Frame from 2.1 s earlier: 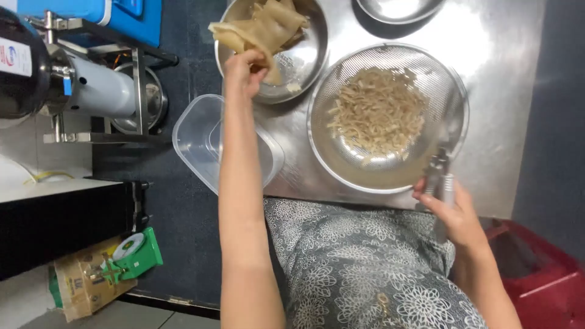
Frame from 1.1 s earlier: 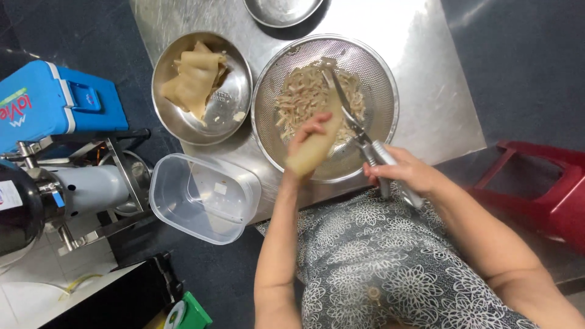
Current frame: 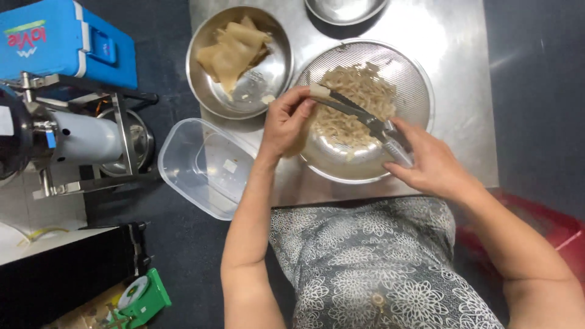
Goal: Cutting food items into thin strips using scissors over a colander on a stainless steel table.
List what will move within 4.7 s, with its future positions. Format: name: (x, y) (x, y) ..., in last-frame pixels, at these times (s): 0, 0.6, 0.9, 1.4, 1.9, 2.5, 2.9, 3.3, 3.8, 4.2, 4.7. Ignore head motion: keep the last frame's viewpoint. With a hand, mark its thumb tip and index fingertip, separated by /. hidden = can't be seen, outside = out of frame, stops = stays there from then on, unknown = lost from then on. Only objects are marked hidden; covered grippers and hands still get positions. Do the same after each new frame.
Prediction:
kitchen scissors with grey handles: (376, 126) (313, 96) (296, 89) (320, 95) (390, 144) (397, 155) (394, 152) (394, 156) (389, 154) stops
pale piece of pork skin: (304, 119) (234, 114) (231, 114) (242, 121) (335, 128) (333, 145) (337, 139) stops
left hand: (314, 98)/(321, 94) (249, 77)/(255, 82) (241, 71)/(247, 68) (254, 75)/(259, 69) (356, 110)/(359, 108) (361, 117)/(365, 116) (363, 124)/(364, 124) (354, 117)/(357, 117) (361, 122)/(363, 122) (357, 118)/(359, 114) (345, 119)/(351, 114)
right hand: (384, 171)/(391, 121) (331, 135)/(325, 93) (315, 130)/(310, 95) (329, 138)/(332, 97) (390, 187)/(402, 143) (397, 191)/(408, 155) (397, 190)/(406, 154) (398, 191)/(406, 157) (392, 191)/(398, 157) (393, 187)/(402, 150) (386, 186)/(402, 147)

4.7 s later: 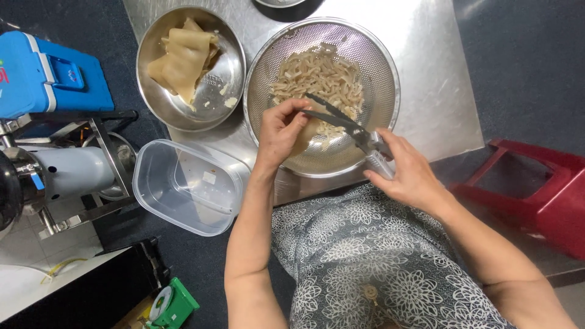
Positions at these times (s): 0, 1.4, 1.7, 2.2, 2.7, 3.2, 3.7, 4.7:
right hand: (365, 175)/(375, 130) (370, 180)/(374, 137) (368, 180)/(370, 139) (365, 180)/(369, 140) stops

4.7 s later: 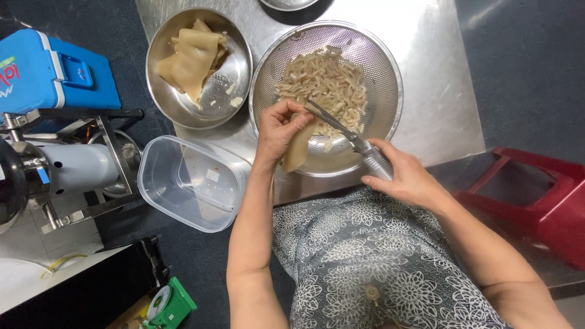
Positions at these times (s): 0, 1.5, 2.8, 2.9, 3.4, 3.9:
kitchen scissors with grey handles: (357, 143) (369, 142) (360, 149) (359, 150) stops
pale piece of pork skin: (299, 143) (311, 122) (292, 126) (294, 127) (305, 140) (305, 144)
left hand: (314, 113)/(308, 111) (321, 122)/(313, 101) (299, 128)/(298, 112) (298, 128)/(299, 116) (310, 133)/(304, 120) (313, 127)/(305, 117)
right hand: (366, 182)/(369, 143) (366, 182)/(370, 146) (367, 191)/(374, 147) (366, 192)/(371, 149) (358, 191)/(365, 150) (360, 189)/(364, 157)

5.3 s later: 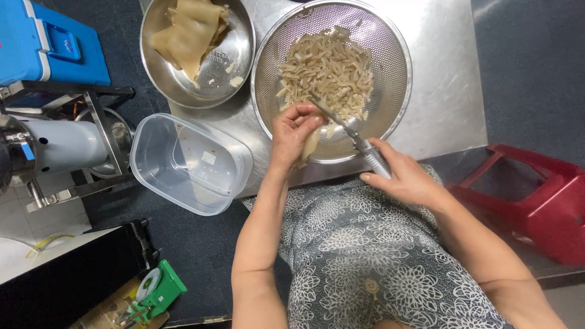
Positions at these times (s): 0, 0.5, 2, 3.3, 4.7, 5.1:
pale piece of pork skin: (311, 139) (310, 138) (310, 137) (303, 133) stops
left hand: (325, 116)/(318, 106) (322, 115)/(317, 106) (321, 111)/(317, 104) (311, 111)/(300, 100) (307, 107)/(294, 96) (311, 112)/(299, 100)

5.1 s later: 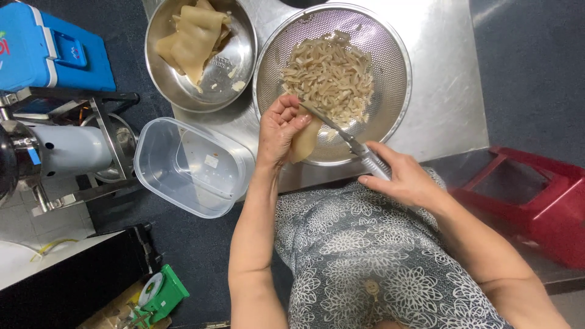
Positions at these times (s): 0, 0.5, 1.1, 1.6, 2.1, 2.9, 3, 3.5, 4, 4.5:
kitchen scissors with grey handles: (355, 145) (356, 143) (364, 141) (370, 142) (396, 129) (389, 137) (389, 135) (381, 142) (361, 142) (358, 145)
pale piece of pork skin: (304, 135) (312, 136) (300, 120) (299, 115) (294, 129) (301, 141) (297, 139) (297, 123) (308, 137) (304, 139)
left hand: (311, 115)/(300, 104) (320, 116)/(308, 105) (285, 99)/(293, 97) (298, 113)/(293, 98) (300, 132)/(296, 114) (301, 144)/(304, 142) (298, 142)/(299, 142) (302, 126)/(299, 108) (317, 134)/(313, 117) (302, 123)/(301, 112)
right hand: (361, 183)/(365, 148) (358, 177)/(362, 149) (363, 174)/(369, 143) (371, 179)/(375, 145) (416, 164)/(408, 125) (427, 158)/(403, 127) (429, 154)/(409, 137) (386, 179)/(387, 137) (371, 179)/(368, 138) (368, 182)/(366, 142)

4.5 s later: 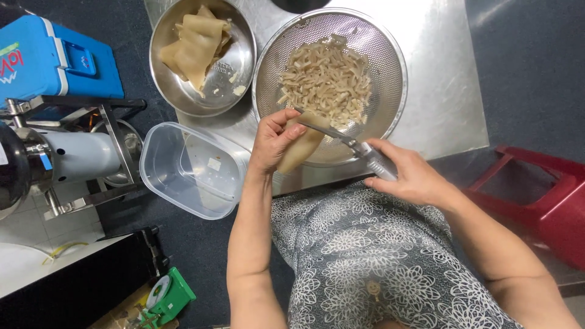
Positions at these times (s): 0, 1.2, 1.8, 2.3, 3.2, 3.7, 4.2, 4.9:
left hand: (302, 125)/(300, 114) (305, 124)/(307, 113) (303, 120)/(302, 109) (308, 118)/(307, 108) (301, 119)/(300, 108) (316, 121)/(316, 111) (304, 114)/(305, 105) (304, 113)/(304, 104)

